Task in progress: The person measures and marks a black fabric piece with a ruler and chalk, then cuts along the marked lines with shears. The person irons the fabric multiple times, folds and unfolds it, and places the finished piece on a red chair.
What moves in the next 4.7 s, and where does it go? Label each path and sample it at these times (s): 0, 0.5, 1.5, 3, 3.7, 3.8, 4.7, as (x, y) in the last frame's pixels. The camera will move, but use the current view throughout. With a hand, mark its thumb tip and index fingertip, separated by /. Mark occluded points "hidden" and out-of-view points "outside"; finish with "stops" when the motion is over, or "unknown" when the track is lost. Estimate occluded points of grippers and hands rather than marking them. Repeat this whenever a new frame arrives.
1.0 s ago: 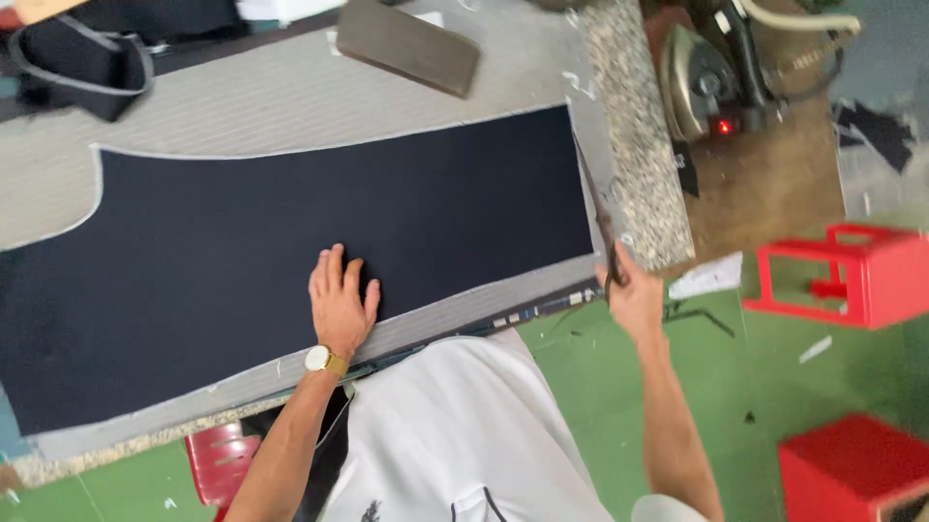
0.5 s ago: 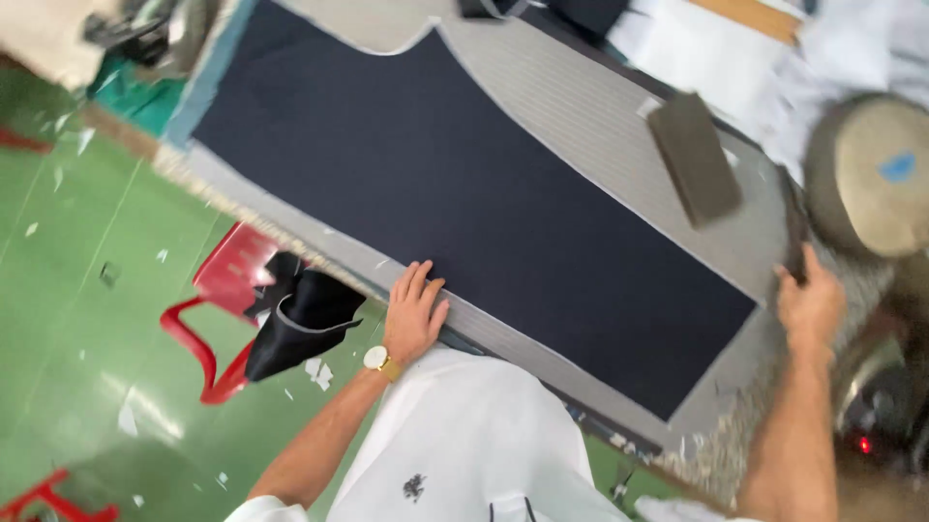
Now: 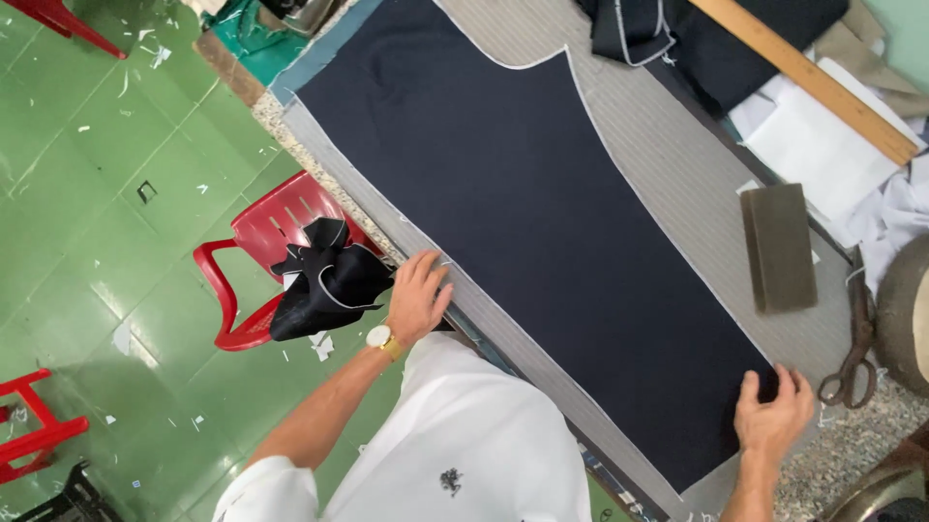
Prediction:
black fabric trouser panel: (530, 232) (546, 238) (616, 309) (627, 360) (341, 273) (328, 270) (339, 281)
black fabric trouser panel: (331, 293) (331, 293) (331, 293) (331, 293) (331, 293) (331, 293) (317, 330)
left hand: (449, 285)/(446, 271) (462, 254)/(461, 241) (463, 206)/(453, 181) (433, 370)/(433, 366) (167, 241)/(173, 237) (149, 238)/(157, 232) (285, 340)/(282, 345)
right hand: (752, 375)/(779, 365) (799, 392)/(798, 383) (715, 380)/(723, 365) (702, 382)/(719, 400) (324, 334)/(336, 341) (296, 322)/(309, 330) (348, 332)/(350, 327)

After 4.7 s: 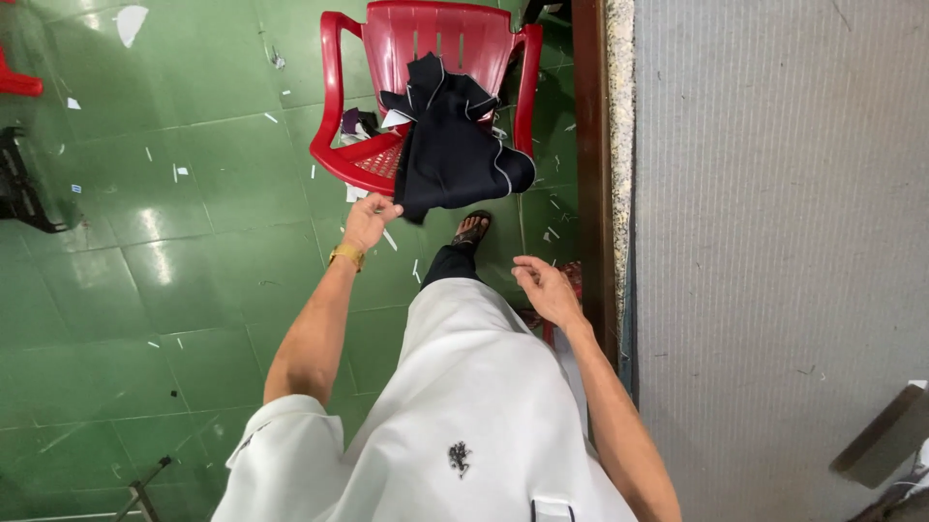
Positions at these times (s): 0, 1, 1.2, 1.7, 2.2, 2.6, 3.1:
black fabric trouser panel: (409, 200) (520, 163) (691, 159) (751, 328) (744, 337) (762, 348) (922, 354)
left hand: (402, 207)/(394, 208) (605, 145)/(600, 153) outside/(923, 398) (701, 378)/(706, 363) (741, 265)/(763, 262) (822, 203)/(837, 207) unknown
right hand: (519, 273)/(513, 263) (485, 270)/(507, 221) (614, 298)/(650, 276) outside (771, 521)/outside outside outside

